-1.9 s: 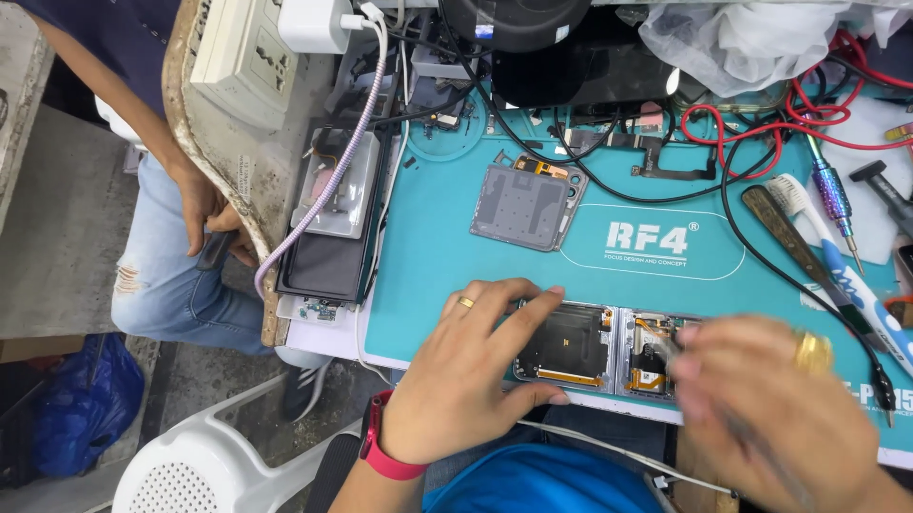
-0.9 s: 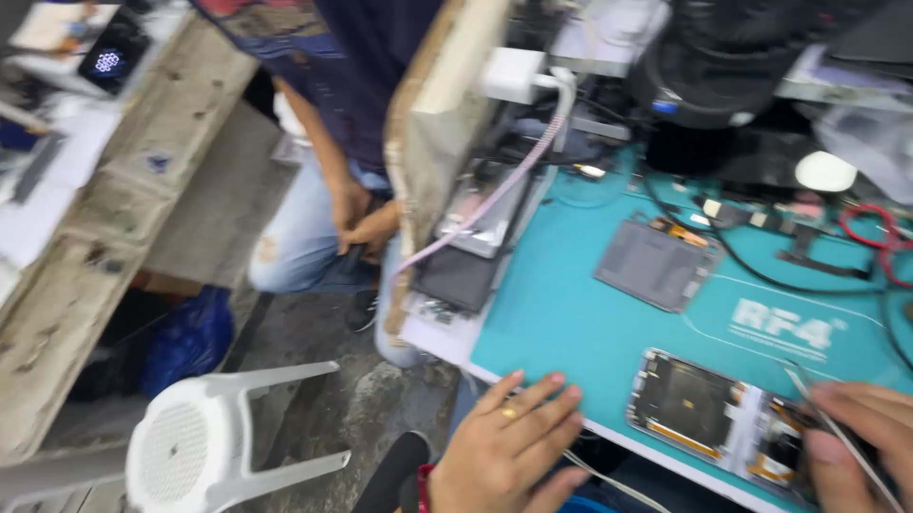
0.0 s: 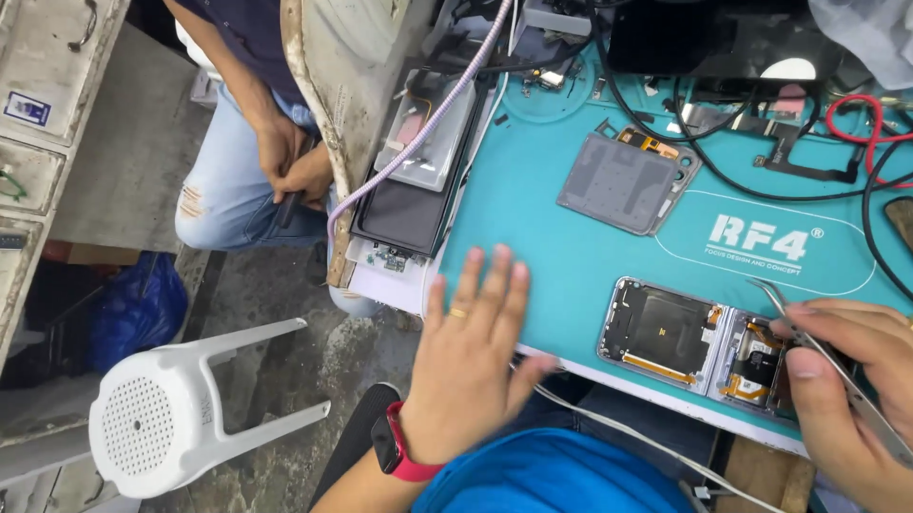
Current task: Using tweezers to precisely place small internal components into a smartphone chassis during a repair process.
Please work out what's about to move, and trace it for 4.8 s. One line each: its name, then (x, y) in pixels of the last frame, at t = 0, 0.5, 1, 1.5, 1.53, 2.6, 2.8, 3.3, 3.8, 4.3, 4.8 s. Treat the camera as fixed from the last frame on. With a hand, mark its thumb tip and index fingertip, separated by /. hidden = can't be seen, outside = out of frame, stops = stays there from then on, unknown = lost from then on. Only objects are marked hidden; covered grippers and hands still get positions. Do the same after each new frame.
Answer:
curved metal tweezers: (839, 370) (838, 380) (842, 373) (842, 379) (839, 380) (837, 389) (834, 386) (834, 389) (831, 388) (829, 386) (846, 387)
left hand: (560, 371)/(533, 280) (567, 341)/(540, 258) (560, 313)/(541, 239) (591, 416)/(586, 365) (603, 446)/(595, 400) (678, 390)/(653, 283) stops
right hand: (801, 356)/(799, 310) (801, 360)/(790, 315) (799, 357)/(791, 312) (797, 367)/(792, 313) (796, 370)/(792, 313) (790, 363)/(777, 350) (789, 363)/(773, 348) (787, 360)/(774, 346) (783, 363)/(766, 343) (782, 362)/(765, 343) (795, 356)/(772, 340)

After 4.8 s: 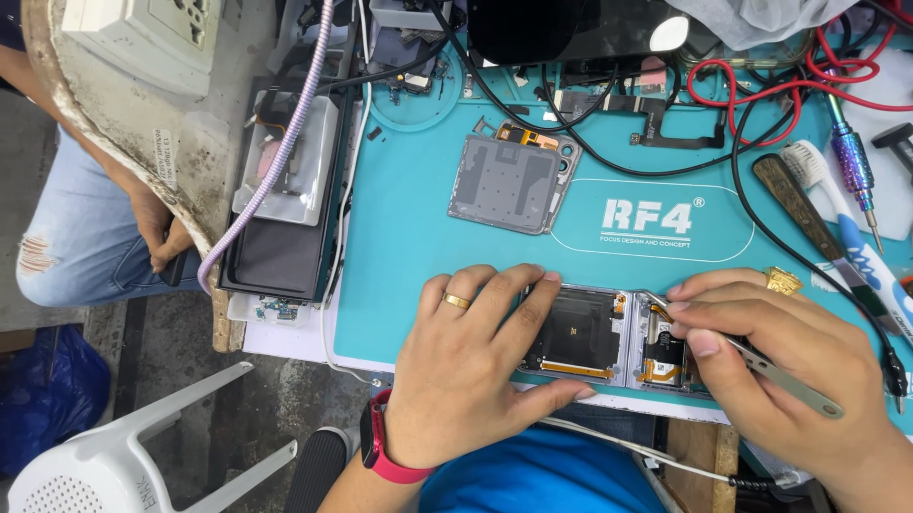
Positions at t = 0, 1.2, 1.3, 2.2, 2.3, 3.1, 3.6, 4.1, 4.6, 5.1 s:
curved metal tweezers: (743, 355) (738, 358) (736, 357) (735, 356) (730, 356) (726, 354) (715, 354) (722, 355) (713, 351) (709, 347)
right hand: (695, 333)/(674, 318) (690, 334)/(671, 323) (687, 338)/(668, 322) (690, 336)/(669, 317) (686, 337)/(663, 316) (684, 338)/(660, 314) (678, 344)/(649, 312) (683, 338)/(655, 316) (677, 342)/(645, 311) (672, 341)/(640, 312)

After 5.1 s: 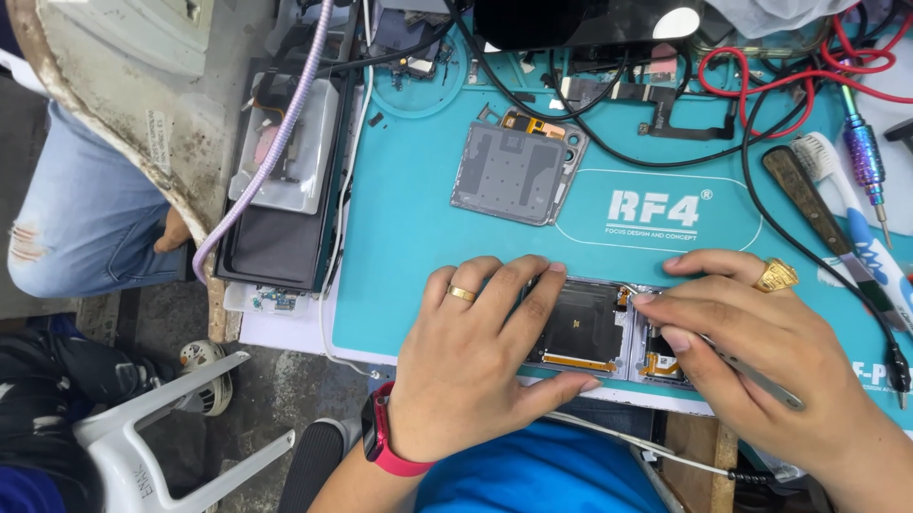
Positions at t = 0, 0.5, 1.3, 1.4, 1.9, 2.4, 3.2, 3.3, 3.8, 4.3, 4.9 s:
curved metal tweezers: (713, 343) (726, 348) (845, 483) (861, 502) outside outside (875, 361) (837, 314) (744, 337) (728, 346) (728, 337)
left hand: (602, 383)/(559, 272) (602, 382)/(558, 273) (578, 288)/(606, 283) (589, 283)/(605, 297) (594, 280)/(620, 284) (587, 280)/(633, 271) (574, 253)/(614, 231) (568, 254)/(607, 226) (583, 259)/(596, 244) (538, 294)/(545, 268) (520, 285)/(529, 271)
right hand: (676, 337)/(643, 307) (684, 332)/(654, 306) outside/(904, 414) outside outside outside (780, 335)/(749, 292) (752, 301)/(724, 270) (678, 323)/(677, 299) (678, 333)/(679, 315) (678, 328)/(668, 309)

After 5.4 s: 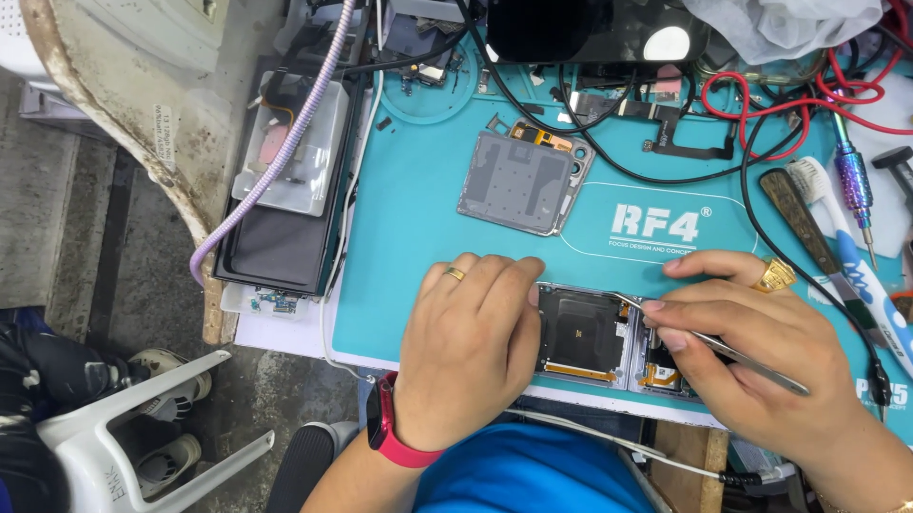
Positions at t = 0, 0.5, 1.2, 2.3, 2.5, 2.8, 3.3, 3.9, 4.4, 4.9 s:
curved metal tweezers: (712, 342) (724, 343) (722, 344) (747, 349) (746, 348) (718, 347) (698, 344) (694, 344) (708, 349) (733, 345)
right hand: (672, 333)/(656, 319) (677, 330)/(662, 317) (669, 331)/(654, 319) (695, 325)/(679, 319) (693, 324)/(677, 318) (668, 327)/(647, 318) (656, 326)/(631, 316) (656, 332)/(629, 314) (661, 327)/(637, 317) (687, 326)/(663, 316)

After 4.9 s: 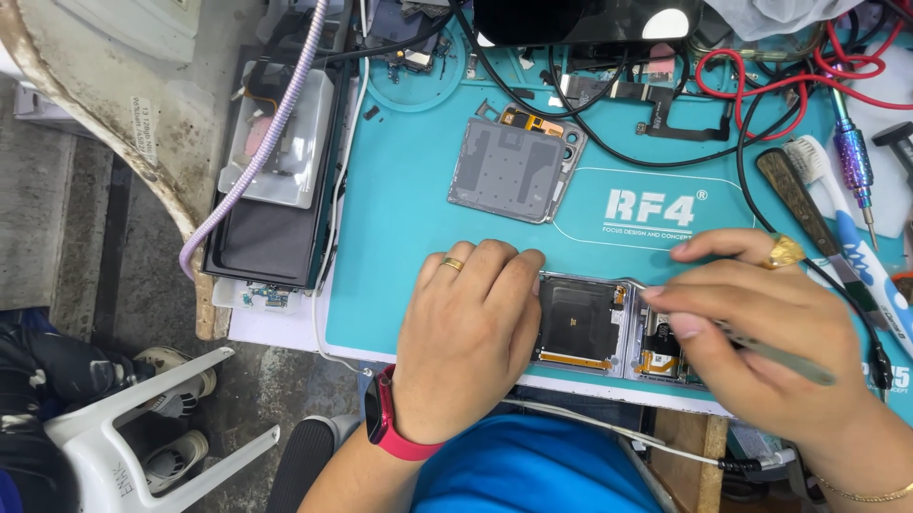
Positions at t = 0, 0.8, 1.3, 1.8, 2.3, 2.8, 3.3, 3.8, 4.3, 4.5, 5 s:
curved metal tweezers: (728, 331) (767, 314) (764, 313) (717, 316) (733, 306) (740, 322) (739, 325) (728, 321) (741, 325) (733, 326) (714, 327)
opened flip smartphone chassis: (629, 332) (632, 333) (632, 333) (632, 333) (632, 333) (653, 334) stops
left hand: (526, 281)/(537, 268) (599, 271)/(598, 290) (554, 263)/(556, 277) (578, 405)/(563, 360) (574, 384)/(554, 283) (572, 357)/(567, 290) (579, 358)/(571, 298) stops
right hand: (681, 312)/(657, 302) (715, 293)/(689, 277) (713, 291)/(689, 274) (678, 318)/(670, 286) (715, 299)/(683, 256) (717, 310)/(681, 281) (714, 317)/(676, 295) (705, 315)/(669, 290) (708, 317)/(670, 292) (704, 317)/(664, 292) (694, 322)/(656, 292)

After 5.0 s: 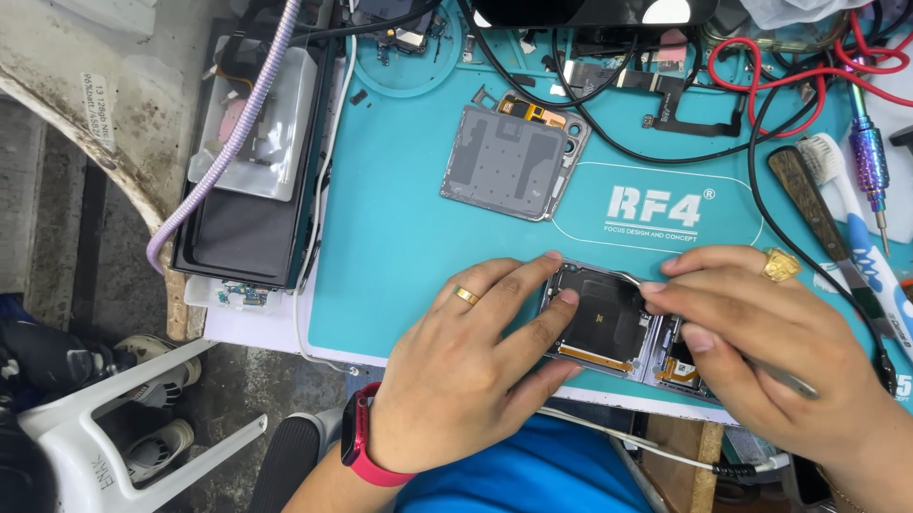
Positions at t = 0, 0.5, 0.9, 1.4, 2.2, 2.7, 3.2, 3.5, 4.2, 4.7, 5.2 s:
curved metal tweezers: (718, 333) (739, 331) (721, 331) (732, 333) (711, 335) (704, 337) (725, 338) (729, 338) (740, 336) (728, 336) (737, 336)

